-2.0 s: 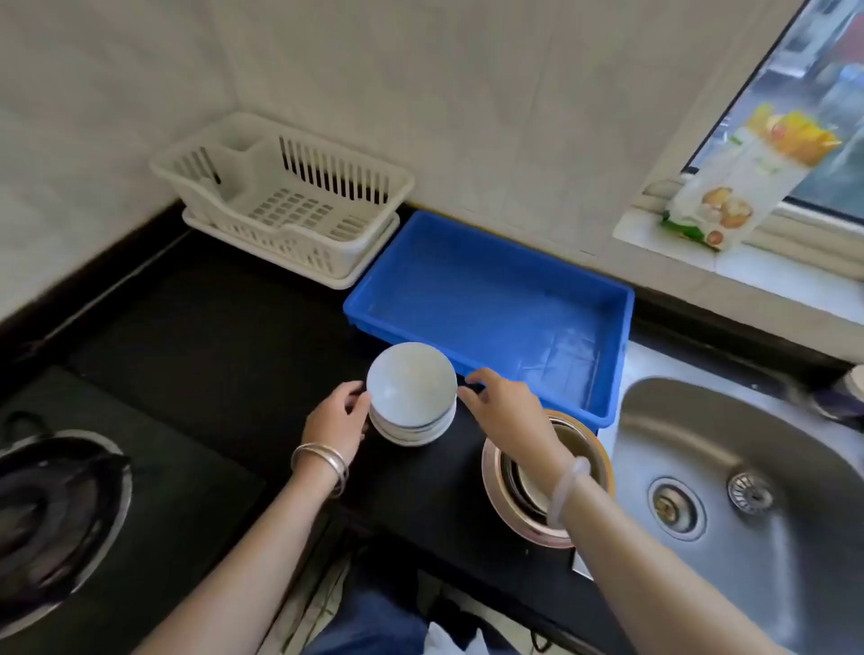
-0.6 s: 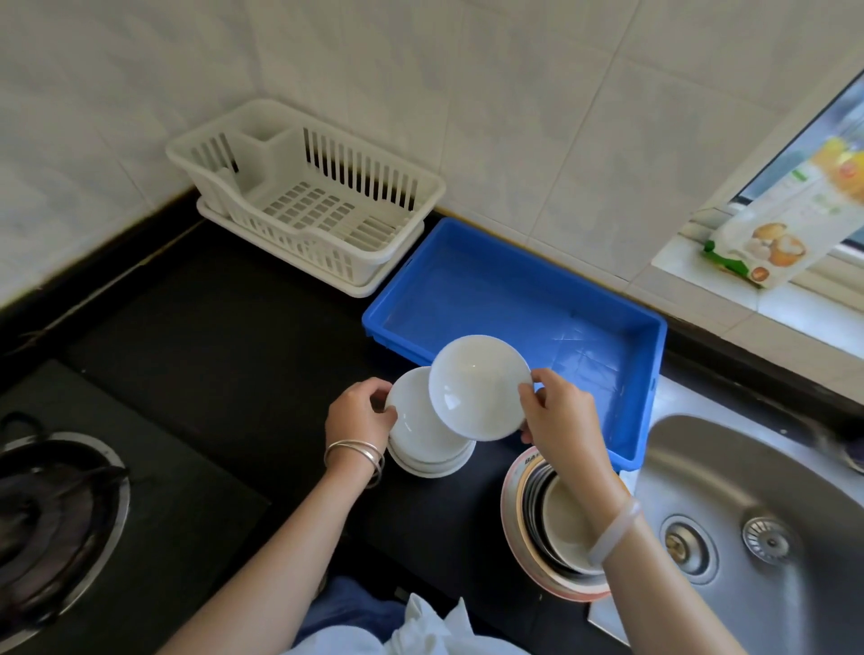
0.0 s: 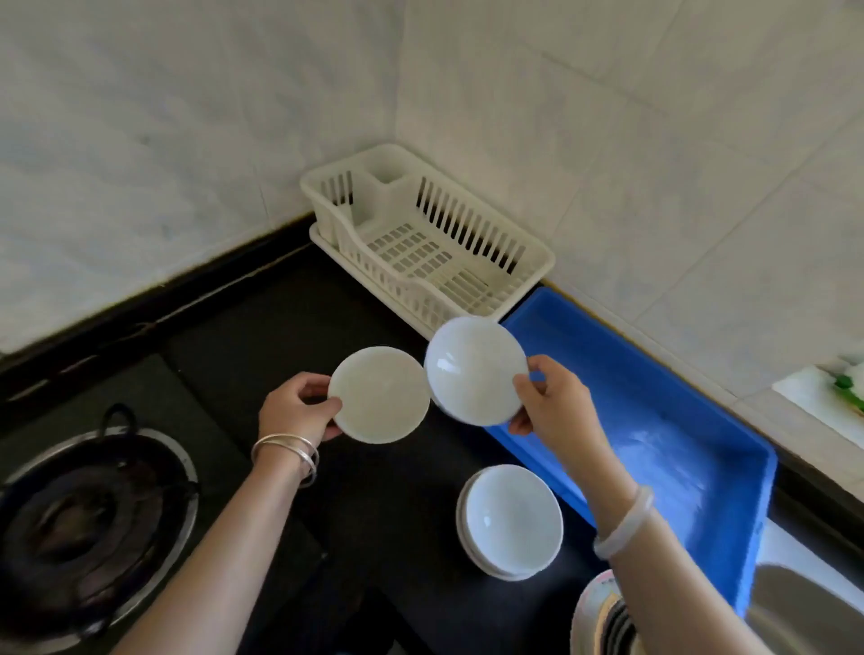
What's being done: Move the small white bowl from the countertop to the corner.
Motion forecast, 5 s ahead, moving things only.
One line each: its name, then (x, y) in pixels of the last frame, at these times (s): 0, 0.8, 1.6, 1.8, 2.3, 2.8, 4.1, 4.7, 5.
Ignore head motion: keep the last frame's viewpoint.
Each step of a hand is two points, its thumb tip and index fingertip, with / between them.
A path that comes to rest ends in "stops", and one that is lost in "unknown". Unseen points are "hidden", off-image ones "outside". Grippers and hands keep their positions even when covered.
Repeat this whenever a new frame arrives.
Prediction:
small white bowl: (475, 370) (320, 286) (312, 285) (303, 276) (285, 260) stops
small white bowl: (379, 394) (247, 310) (240, 307) (234, 302) (221, 291) stops
small white bowl: (513, 520) hidden hidden hidden hidden hidden (515, 522) (575, 515) (578, 497)
small white bowl: hidden hidden hidden hidden hidden hidden hidden (503, 518) (498, 497)
left hand: (341, 398)/(339, 381) (225, 330)/(214, 322) (232, 331)/(221, 330) (228, 326)/(215, 326) (217, 313)/(207, 317) (216, 314)/(205, 317) (472, 496)/(464, 475) (471, 494)/(473, 476) (460, 474)/(463, 460)
right hand: (521, 376)/(511, 372) (346, 293)/(347, 286) (332, 298)/(341, 291) (322, 289)/(331, 282) (303, 273)/(311, 269) (305, 265)/(315, 268) (562, 501)/(564, 504) (614, 502)/(606, 492) (620, 490)/(605, 474)

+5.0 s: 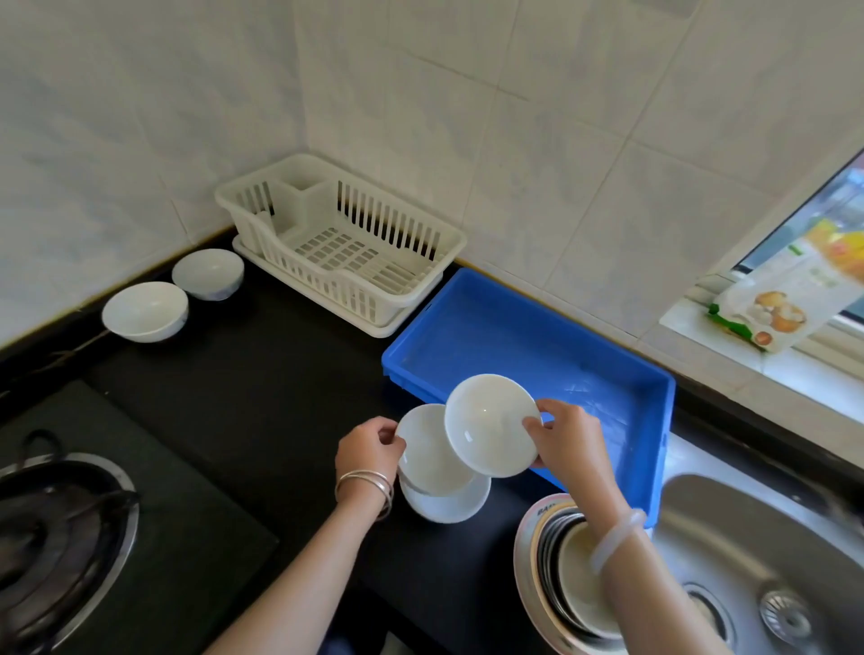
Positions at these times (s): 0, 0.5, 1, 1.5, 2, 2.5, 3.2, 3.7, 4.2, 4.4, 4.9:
small white bowl: (493, 425) (379, 357) (284, 323) (265, 318) (261, 315) (254, 301) stops
small white bowl: (435, 450) (290, 391) (196, 357) (189, 352) (189, 350) (196, 346) stops
small white bowl: (445, 489) (445, 489) (445, 489) (445, 489) (445, 489) (445, 489) (445, 489) (445, 489) (441, 473) (443, 470) (474, 440)
white bowl with blue pattern: hidden hidden hidden hidden hidden hidden hidden hidden hidden (445, 481) (430, 472)
left hand: (397, 435)/(399, 423) (246, 401)/(245, 387) (166, 378)/(158, 370) (163, 374)/(153, 369) (171, 375)/(164, 377) (186, 371)/(177, 374) (188, 374)/(179, 378) (328, 424)/(330, 411) (409, 477)/(403, 451) (406, 481)/(402, 465) (399, 475)/(393, 459)
right hand: (534, 419)/(521, 409) (412, 356)/(411, 346) (309, 332)/(315, 322) (290, 329)/(293, 320) (287, 325)/(295, 326) (276, 313)/(285, 314) (278, 305)/(288, 309) (418, 394)/(412, 403) (479, 472)/(486, 468) (498, 468)/(490, 473) (520, 439)/(507, 437)

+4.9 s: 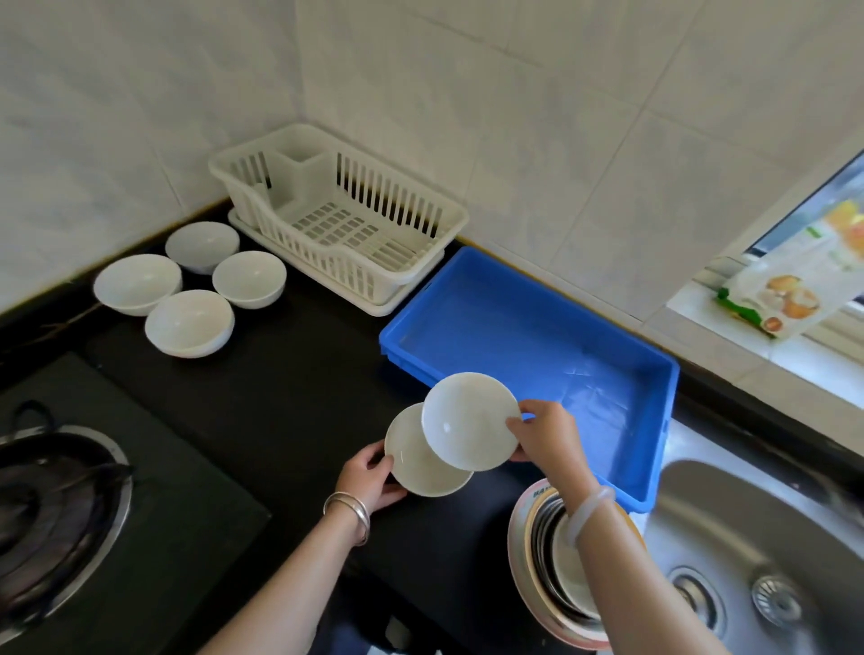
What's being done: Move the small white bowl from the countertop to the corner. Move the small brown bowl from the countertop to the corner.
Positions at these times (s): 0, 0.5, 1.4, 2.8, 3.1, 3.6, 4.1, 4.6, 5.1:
small white bowl: (471, 421) (382, 350) (323, 323) (304, 312) stops
white bowl with blue pattern: (425, 452) (284, 388) (242, 365) stops
small brown bowl: (587, 565) (587, 565) (587, 565) (587, 565) (587, 565) (597, 562) (638, 564) (665, 559) (668, 555)
small brown bowl: hidden hidden hidden hidden hidden hidden (582, 566) (590, 561) (597, 532)
left hand: (394, 455)/(389, 439) (248, 412)/(238, 403) (214, 394)/(209, 384) (385, 453)/(390, 442) (524, 507)/(527, 496) (553, 534)/(556, 508) (567, 529)/(563, 509) (556, 518)/(559, 520) (563, 502)/(566, 504)
right hand: (518, 422)/(504, 419) (406, 351)/(406, 344) (338, 329)/(336, 326) (456, 411)/(445, 416) (603, 515)/(601, 507) (637, 556)/(644, 562) (671, 568)/(683, 575) (691, 567)/(694, 562) (700, 563)/(693, 549)

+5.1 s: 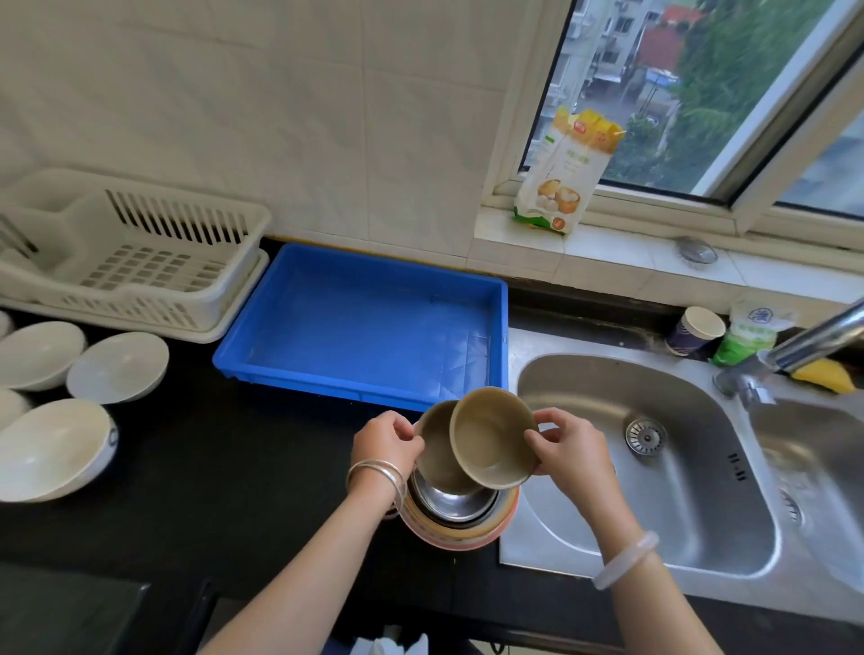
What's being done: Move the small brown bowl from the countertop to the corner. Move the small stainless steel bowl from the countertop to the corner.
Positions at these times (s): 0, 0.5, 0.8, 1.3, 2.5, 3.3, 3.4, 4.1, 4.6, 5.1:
small brown bowl: (494, 438) (371, 396) (245, 394) (186, 403) stops
small brown bowl: (445, 447) (304, 426) (182, 460) (142, 485) stops
small stainless steel bowl: (455, 493) (455, 493) (455, 493) (455, 493) (455, 493) (455, 493) (455, 471) (494, 451) (498, 447) (432, 412)
small stainless steel bowl: hidden hidden hidden hidden hidden hidden hidden (454, 482) (453, 477) (377, 435)
left hand: (416, 435)/(416, 436) (265, 439)/(256, 437) (142, 489)/(128, 489) (102, 516)/(87, 514) (98, 500)/(85, 491) (415, 470)/(416, 450) (416, 469)/(417, 450) (423, 456)/(417, 440) (424, 445)/(425, 449) (335, 435)/(334, 430)
right hand: (529, 432)/(522, 424) (410, 390)/(404, 386) (290, 389)/(279, 384) (234, 399)/(224, 394) (251, 385)/(245, 387) (488, 445)/(486, 446) (487, 448)/(490, 450) (529, 443)/(537, 448) (532, 442)/(526, 438) (468, 407)/(466, 404)

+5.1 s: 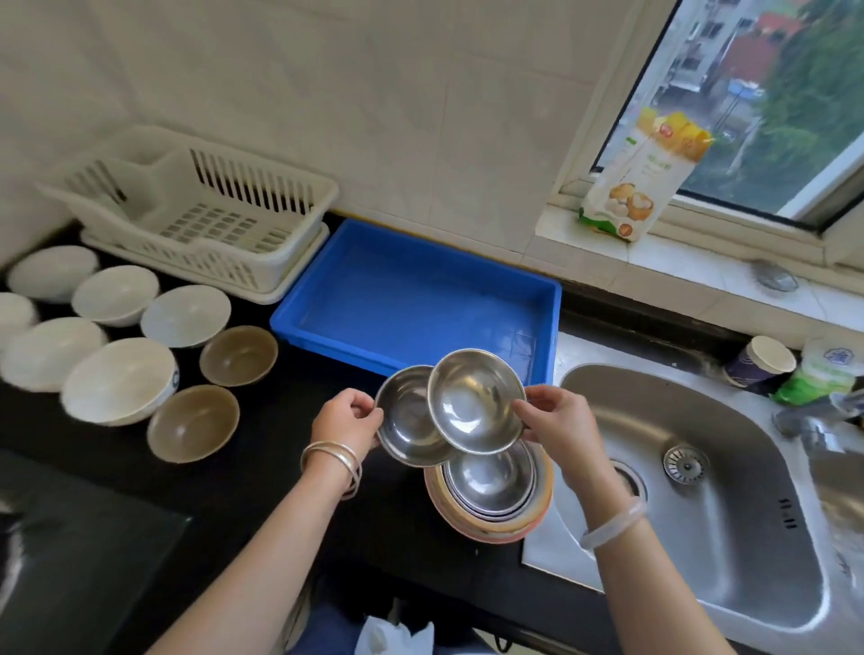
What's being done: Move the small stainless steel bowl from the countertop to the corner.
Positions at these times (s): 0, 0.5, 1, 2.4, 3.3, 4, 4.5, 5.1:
small stainless steel bowl: (477, 401) (335, 386) (312, 388) (304, 383) stops
small stainless steel bowl: (417, 416) (289, 458) (271, 463) (260, 460) stops
small stainless steel bowl: (489, 475) (489, 475) (489, 475) (489, 475) (498, 467) (530, 451) (542, 449) (504, 399)
stainless steel bowl: hidden hidden hidden hidden (482, 475) (482, 475) (484, 470) (430, 439)
left hand: (377, 409)/(377, 404) (241, 472)/(242, 461) (225, 478)/(225, 470) (356, 426)/(355, 413) (452, 457)/(443, 433) (450, 453)/(446, 434) (459, 428)/(458, 428) (385, 415)/(384, 416)
right hand: (512, 402)/(511, 399) (371, 389)/(365, 390) (343, 388)/(348, 383) (487, 424)/(490, 411) (538, 466)/(533, 449) (571, 455)/(565, 461) (581, 456)/(573, 461) (539, 406)/(532, 402)

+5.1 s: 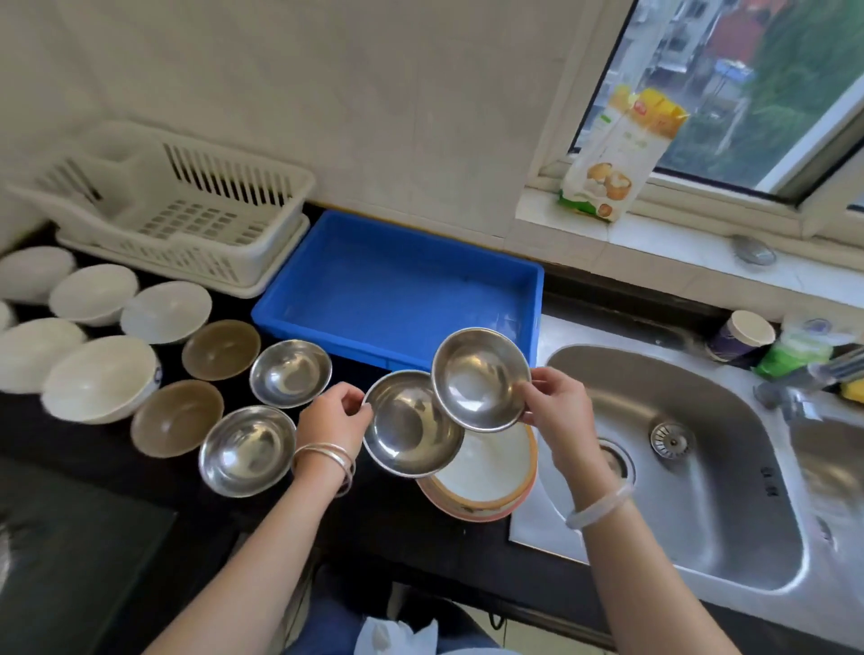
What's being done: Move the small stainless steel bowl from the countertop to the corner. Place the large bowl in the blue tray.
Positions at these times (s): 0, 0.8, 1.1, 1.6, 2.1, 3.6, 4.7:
small stainless steel bowl: (482, 380) (363, 397) stops
stainless steel bowl: (412, 423) (343, 482) (339, 482) stops
large orange-rimmed white bowl: (479, 456) (479, 456) (479, 456) (479, 456) (479, 456) (491, 444) (583, 533)
left hand: (366, 401)/(366, 402) (295, 485)/(295, 482) (290, 486)/(288, 487) (280, 481)/(282, 488) (280, 465)/(284, 458) (441, 408)/(453, 403) (542, 490)/(547, 479)
right hand: (518, 385)/(512, 381) (408, 387)/(403, 390) (408, 391)/(405, 392) (400, 388)/(396, 394) (433, 367)/(425, 369) (553, 448)/(551, 449) (641, 557)/(639, 558)

